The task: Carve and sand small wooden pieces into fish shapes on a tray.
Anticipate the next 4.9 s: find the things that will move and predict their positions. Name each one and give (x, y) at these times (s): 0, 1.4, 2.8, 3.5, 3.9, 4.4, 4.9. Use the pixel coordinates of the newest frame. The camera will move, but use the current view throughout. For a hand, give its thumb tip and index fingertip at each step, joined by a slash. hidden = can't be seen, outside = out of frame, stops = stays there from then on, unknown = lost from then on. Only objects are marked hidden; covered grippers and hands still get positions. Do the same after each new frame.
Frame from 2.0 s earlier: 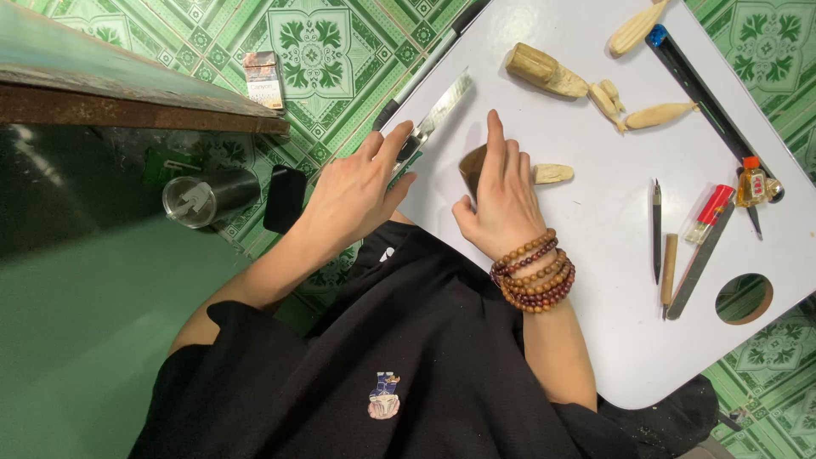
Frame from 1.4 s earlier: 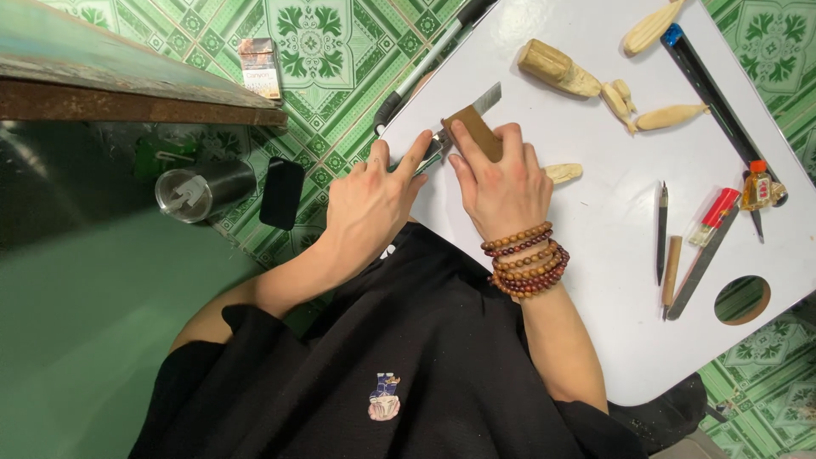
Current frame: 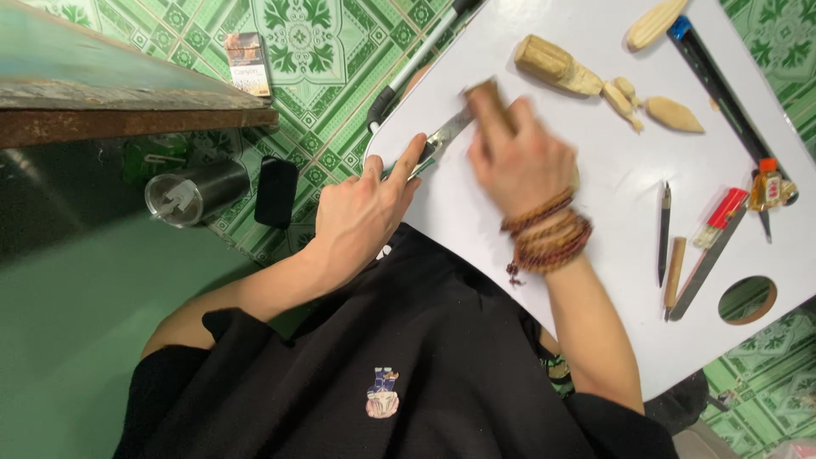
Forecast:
folded brown sandpaper: (490, 112) (509, 158) (500, 165) (516, 167) (517, 168) (521, 168) (565, 173)
left hand: (417, 183)/(418, 137) (404, 176)/(437, 137) stops
right hand: (477, 123)/(476, 90) (495, 182)/(473, 153) (487, 187)/(474, 160) (497, 191)/(478, 155) (506, 193)/(488, 156) (502, 187)/(500, 154) (548, 192)/(534, 164)

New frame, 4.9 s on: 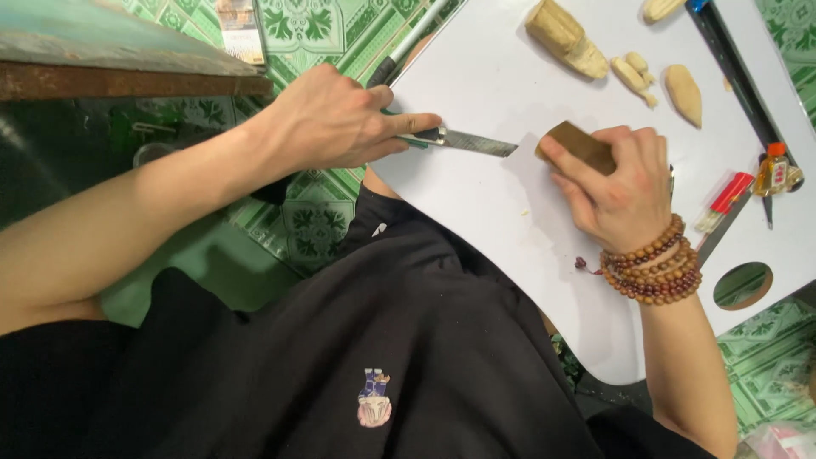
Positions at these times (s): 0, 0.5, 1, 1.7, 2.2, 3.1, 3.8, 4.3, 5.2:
green utility knife: (433, 135) (434, 136) (434, 135) (434, 138) (436, 137) (422, 132) (419, 112) (423, 107) (430, 107)
folded brown sandpaper: (576, 149) (486, 142) (504, 148) (503, 142) (505, 145) (578, 159) (520, 161) (521, 156) (483, 138)
left hand: (408, 153)/(443, 112) (415, 154)/(450, 115) (412, 150)/(445, 114) (412, 152)/(447, 118) (415, 153)/(447, 114) (397, 154)/(416, 135) (415, 96)/(385, 68) (425, 91)/(389, 69) (445, 110)/(365, 87)
right hand: (557, 169)/(545, 140) (477, 160)/(462, 128) (491, 163)/(482, 129) (487, 164)/(482, 130) (489, 166)/(483, 128) (560, 177)/(553, 151) (514, 179)/(499, 135) (507, 177)/(502, 132) (467, 158)/(468, 120)

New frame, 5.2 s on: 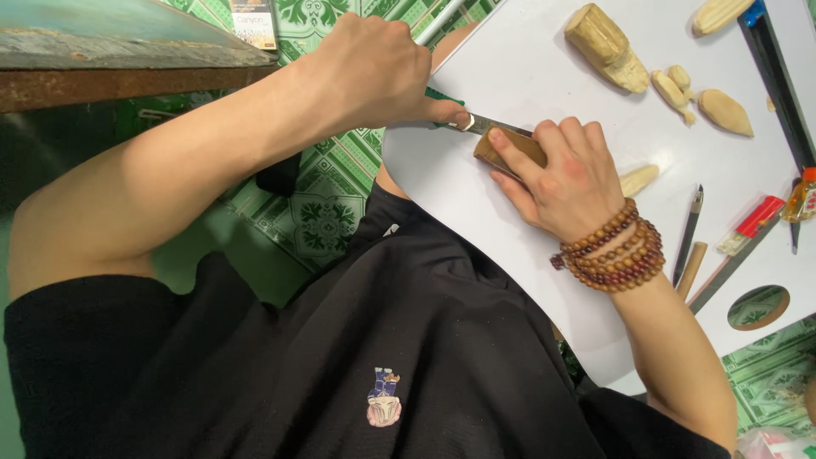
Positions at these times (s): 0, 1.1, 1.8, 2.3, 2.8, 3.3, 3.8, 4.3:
folded brown sandpaper: (510, 153) (525, 147) (514, 150) (507, 145) (507, 150) (486, 144) (478, 148) (482, 151)
right hand: (491, 172)/(496, 134) (540, 142)/(537, 140) (536, 139)/(523, 142) (519, 138)/(518, 140) (517, 138)/(515, 142) (479, 138)/(495, 140) stops

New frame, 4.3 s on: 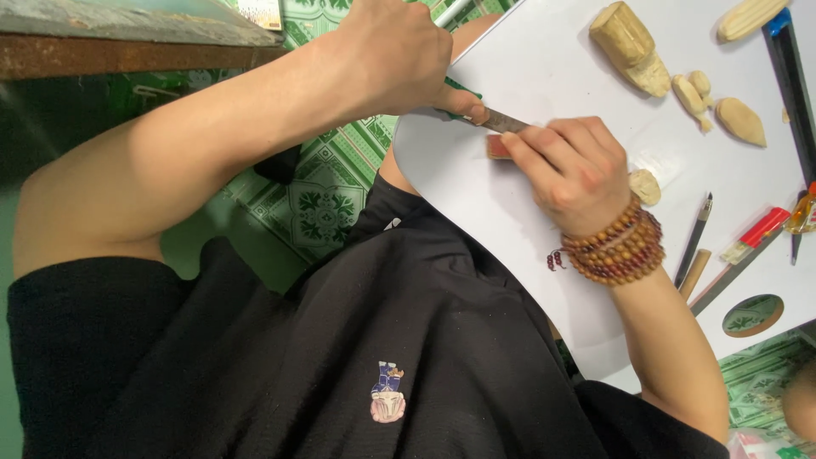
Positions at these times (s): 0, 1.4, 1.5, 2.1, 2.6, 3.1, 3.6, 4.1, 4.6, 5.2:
folded brown sandpaper: (498, 147) (554, 168) (557, 169) (547, 165) (550, 159) (541, 154) (529, 153) (512, 148) (494, 140) (525, 155)
right hand: (495, 137)/(508, 137) (579, 157)/(564, 159) (576, 160)/(568, 163) (567, 156)/(561, 159) (570, 152)/(562, 152) (544, 142)/(553, 149) (553, 144)/(542, 145) (516, 132)/(526, 139) (516, 123)/(506, 129) (525, 141)/(537, 148)

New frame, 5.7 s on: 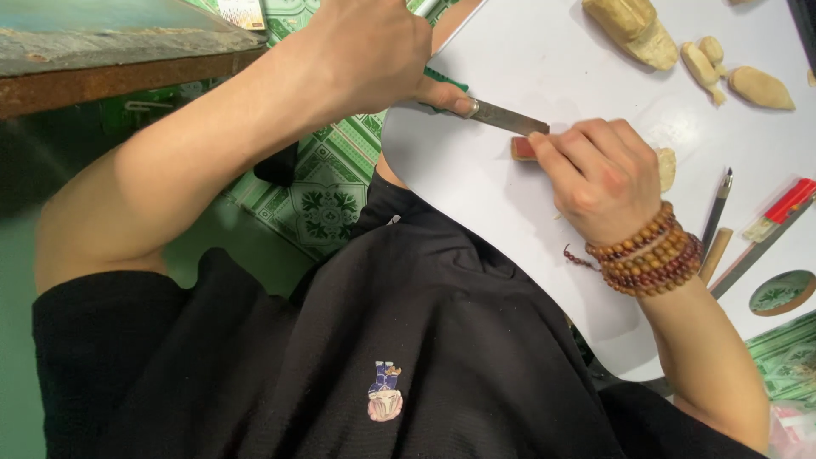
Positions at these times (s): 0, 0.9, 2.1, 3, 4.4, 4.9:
green utility knife: (459, 103) (459, 106) (456, 106) (453, 94) (600, 189) (600, 189)
folded brown sandpaper: (524, 149) (501, 138) (530, 164) (555, 141) (656, 211) (656, 211)
dark gray nail file: (759, 250) (759, 250) (759, 250) (759, 250) (589, 243) (591, 232)
left hand: (465, 114)/(375, 71) (467, 113)/(379, 62) (440, 122)/(411, 63) (438, 122)/(400, 64) outside unknown
right hand: (527, 130)/(536, 140) (505, 123)/(518, 126) (569, 152)/(537, 161) (573, 156)/(586, 135) (588, 231)/(584, 247) (349, 41)/(357, 62)

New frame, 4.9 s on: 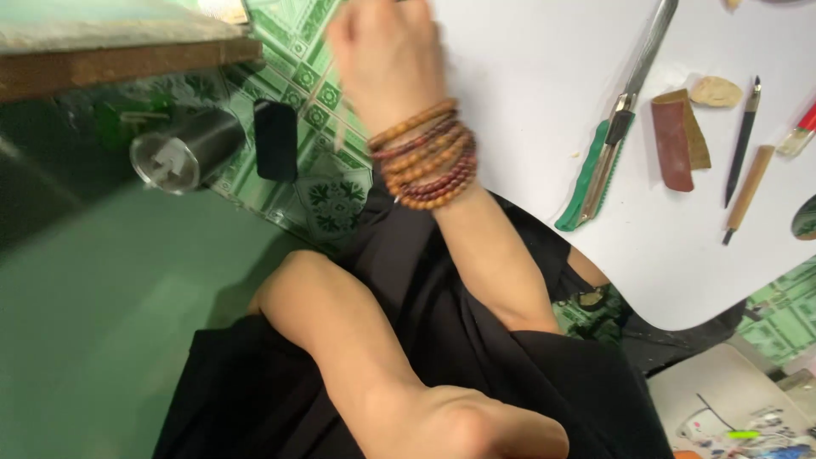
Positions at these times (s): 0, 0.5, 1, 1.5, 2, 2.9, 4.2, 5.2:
folded brown sandpaper: (680, 138) (680, 138) (680, 138) (680, 138) (680, 138) (680, 138) (718, 227) (676, 189)
dark gray nail file: (634, 178) (644, 160) outside outside stops
black pen craft knife: (742, 142) (742, 142) (742, 142) (742, 142) (742, 142) (742, 142) (727, 253) (688, 236)
right hand: (344, 13)/(355, 35) (630, 143)/(626, 163) (813, 189)/outside (652, 324)/(686, 323) (812, 437)/outside (809, 209)/outside (710, 237)/(699, 267) (702, 248)/(708, 209)

